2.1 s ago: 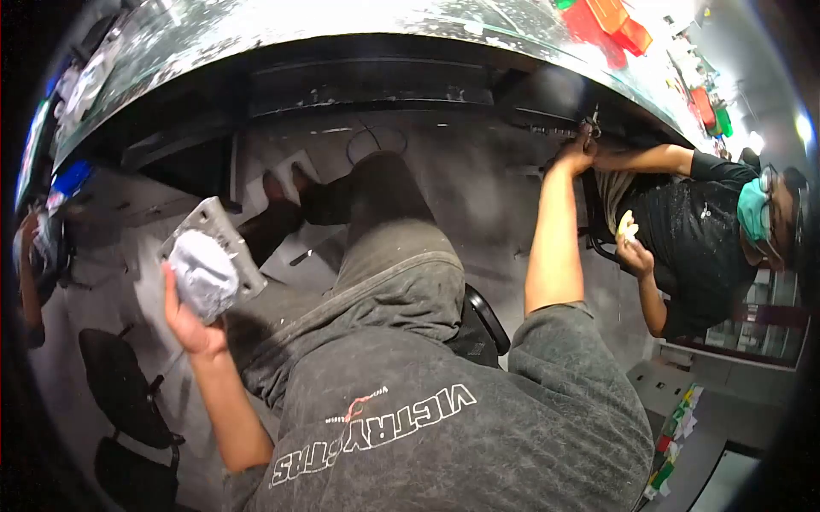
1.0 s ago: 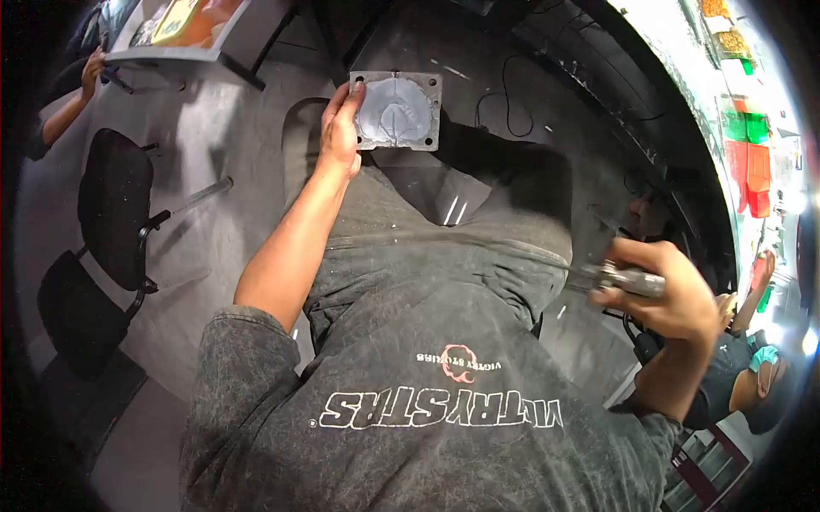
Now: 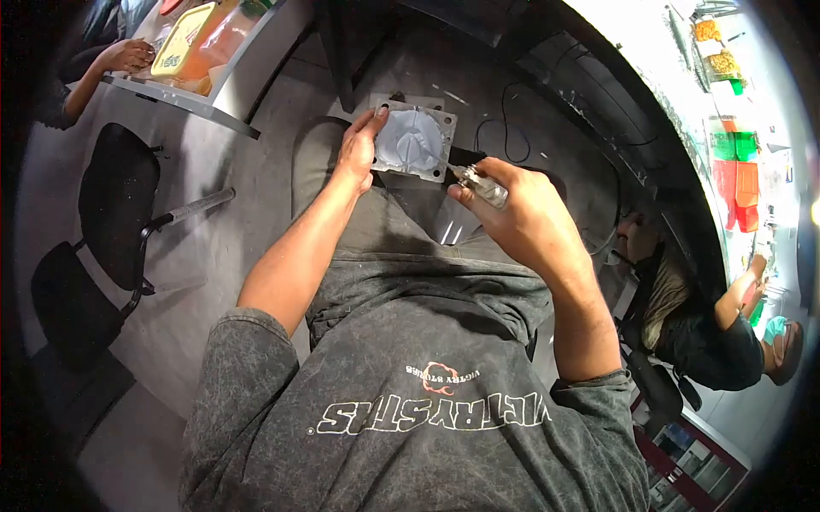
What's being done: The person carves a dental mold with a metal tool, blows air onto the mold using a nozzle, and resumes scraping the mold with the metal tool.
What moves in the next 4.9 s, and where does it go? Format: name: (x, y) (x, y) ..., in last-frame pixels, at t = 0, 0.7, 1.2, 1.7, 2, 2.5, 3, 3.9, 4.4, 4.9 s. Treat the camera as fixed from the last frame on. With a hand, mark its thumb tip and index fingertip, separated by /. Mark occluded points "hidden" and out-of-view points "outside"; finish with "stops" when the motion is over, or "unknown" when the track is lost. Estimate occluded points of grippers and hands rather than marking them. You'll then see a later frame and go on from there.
metal air blow gun with long nozzle: (479, 184) (480, 177) (481, 175) (494, 201) (493, 211) (456, 195) (445, 171) (475, 139) (449, 141) (517, 205)
left hand: (383, 106)/(394, 109) (382, 105)/(391, 104) (381, 106)/(392, 107) (382, 105)/(394, 105) (382, 104)/(394, 105) (380, 105)/(392, 104) (385, 105)/(392, 101) (385, 105)/(391, 101) (383, 107)/(395, 102) (372, 109)/(380, 97)
right hand: (457, 189)/(481, 183) (457, 184)/(476, 169) (456, 180)/(480, 177) (482, 199)/(504, 193) (476, 219)/(496, 213) (436, 202)/(456, 197) (420, 180)/(443, 170) (450, 142)/(473, 142) (426, 146)/(452, 148) (498, 218)/(500, 206)

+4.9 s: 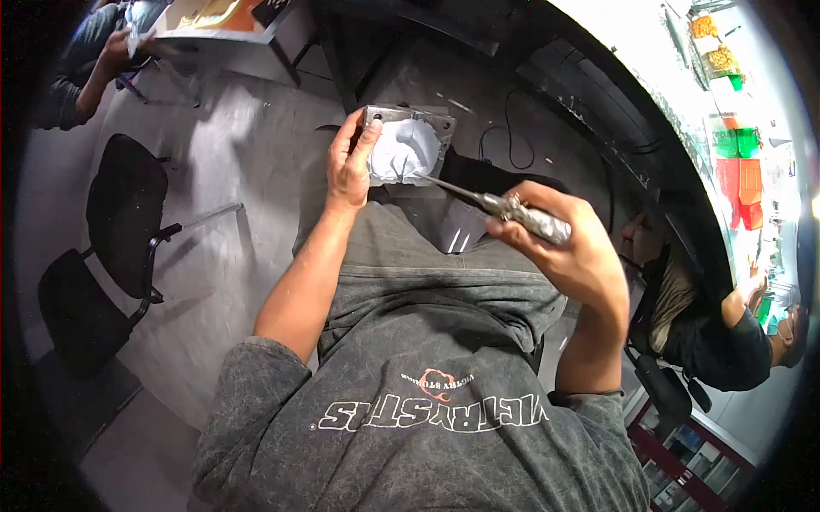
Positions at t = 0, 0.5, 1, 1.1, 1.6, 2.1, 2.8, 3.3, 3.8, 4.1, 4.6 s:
metal flask with plaster dental mold: (405, 147) (401, 193) (415, 202) (407, 196) (395, 190) (438, 165) (589, 14) outside (591, 2) outside outside
metal air blow gun with long nozzle: (515, 212) (616, 307) (579, 316) (596, 320) (596, 322) (655, 284) hidden hidden hidden hidden hidden
thin double-ended metal carving tool: hidden hidden hidden hidden hidden (686, 137) (686, 137) (686, 137) (686, 137) (691, 141) (710, 114)
left hand: (372, 120)/(381, 108) (342, 152)/(362, 142) (362, 169)/(364, 142) (333, 161)/(353, 148) (309, 172)/(329, 157) (379, 132)/(402, 119) outside outside outside outside outside
right hand: (497, 225)/(499, 213) (605, 333)/(600, 291) (558, 332)/(562, 297) (568, 347)/(575, 309) (568, 346)/(576, 311) (660, 297)/(648, 278) (687, 257)/(687, 249) (625, 240)/(632, 237) (706, 160)/(714, 150) (699, 154)/(701, 152) (744, 122)/(727, 109)

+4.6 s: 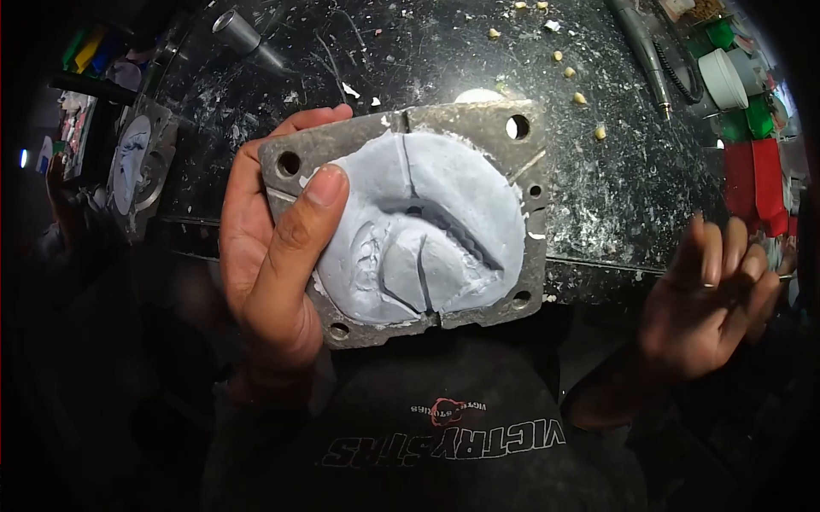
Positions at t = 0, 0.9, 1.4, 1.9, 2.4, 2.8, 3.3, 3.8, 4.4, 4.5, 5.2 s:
thin double-ended metal carving tool: (709, 282) (575, 284) (572, 284) (571, 284) (578, 283) (591, 276) (590, 285) (573, 328) (552, 334) (553, 331) (546, 328)
left hand: (324, 166)/(328, 113) (338, 159)/(327, 117) (341, 163)/(328, 123) (340, 160)/(327, 124) (343, 157)/(328, 122) (334, 155)/(326, 120) unknown
right hand: (771, 276)/(745, 272) (539, 320)/(550, 258) (538, 320)/(550, 257) (534, 324)/(547, 261) (531, 321)/(556, 254) (544, 304)/(564, 246) (534, 318)/(557, 252) (521, 323)/(532, 281) (499, 343)/(524, 307) (498, 339)/(525, 301) (490, 345)/(518, 304)

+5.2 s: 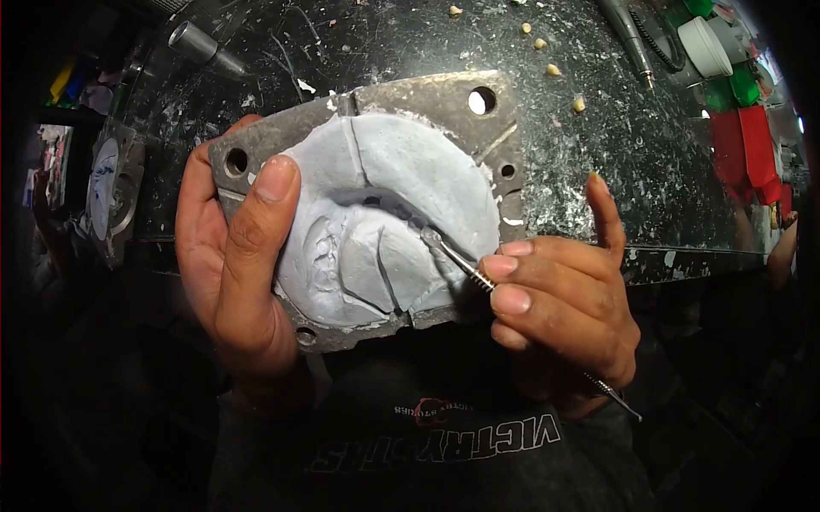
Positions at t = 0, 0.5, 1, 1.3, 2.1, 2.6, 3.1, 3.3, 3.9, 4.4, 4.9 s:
thin double-ended metal carving tool: (533, 323) (549, 312) (553, 314) (537, 325) (552, 319) (542, 329) (549, 336) (605, 298) (589, 285) (588, 276) (572, 298)
right hand: (470, 347)/(498, 300) (484, 340)/(503, 292) (484, 337)/(504, 286) (465, 342)/(493, 297) (488, 332)/(504, 286) (477, 329)/(496, 286) (478, 352)/(510, 292) (566, 327)/(577, 258) (516, 300)/(527, 247) (529, 290)/(532, 243) (499, 301)/(506, 254)

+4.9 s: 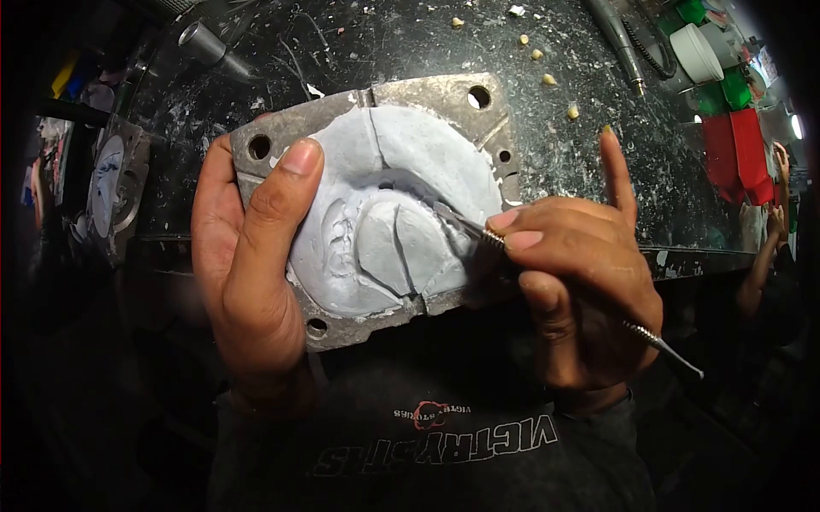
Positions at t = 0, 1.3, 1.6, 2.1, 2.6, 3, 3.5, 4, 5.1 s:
thin double-ended metal carving tool: (570, 285) (577, 277) (568, 298) (563, 298) (586, 283) (574, 293) (570, 291) (590, 267) (583, 289)
right hand: (504, 289)/(508, 248) (534, 304)/(522, 239) (492, 298)/(496, 242) (496, 311)/(497, 244) (544, 316)/(523, 248) (511, 308)/(510, 248) (497, 309)/(501, 248) (537, 282)/(526, 234) (525, 306)/(513, 245)

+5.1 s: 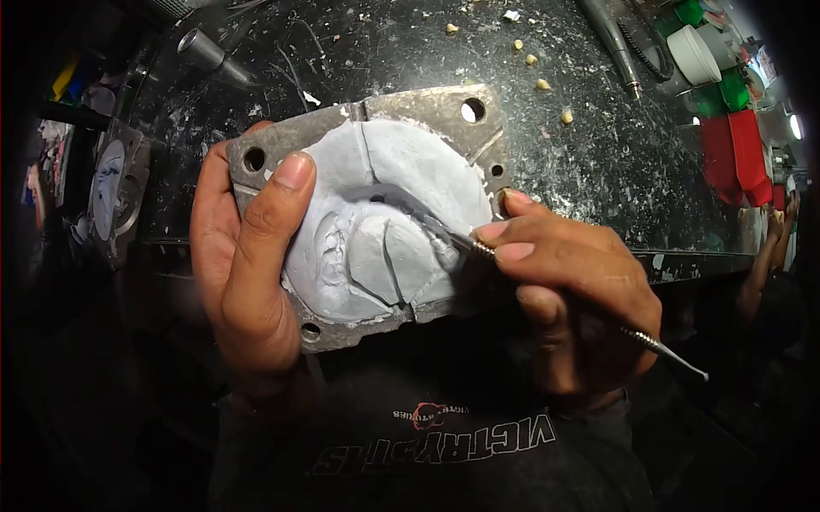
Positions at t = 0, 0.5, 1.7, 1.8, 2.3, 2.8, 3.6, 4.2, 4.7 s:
thin double-ended metal carving tool: (569, 294) (567, 293) (570, 296) (561, 297) (559, 311) (538, 324) (544, 316) (540, 316) (536, 316)
right hand: (510, 311)/(501, 251) (511, 306)/(504, 248) (494, 307)/(496, 255) (493, 311)/(498, 251) (492, 326)/(497, 261) (474, 339)/(492, 280) (481, 339)/(492, 280) (481, 319)/(484, 265) (466, 296)/(472, 261)

